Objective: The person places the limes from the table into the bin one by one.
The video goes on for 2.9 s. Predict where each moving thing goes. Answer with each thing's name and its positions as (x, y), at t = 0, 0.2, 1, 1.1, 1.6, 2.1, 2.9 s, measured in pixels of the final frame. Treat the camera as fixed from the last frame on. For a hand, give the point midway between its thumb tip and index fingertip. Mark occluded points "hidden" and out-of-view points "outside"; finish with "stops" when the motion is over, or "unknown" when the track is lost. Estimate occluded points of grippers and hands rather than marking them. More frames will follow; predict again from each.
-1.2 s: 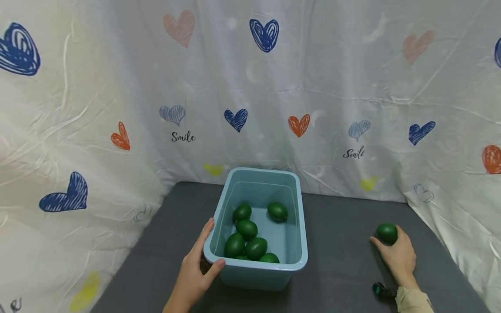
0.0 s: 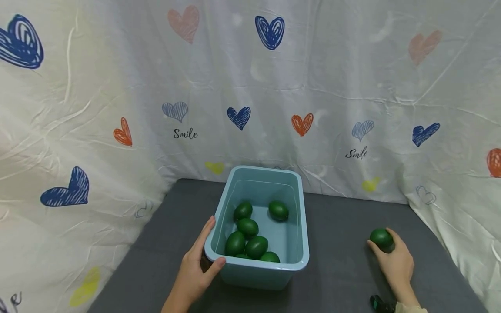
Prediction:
green lime: (381, 239) (379, 242) (370, 265) (366, 265) (346, 251) (334, 239) hidden
right hand: (359, 233) (358, 237) (350, 258) (346, 257) (325, 243) (314, 232) unknown

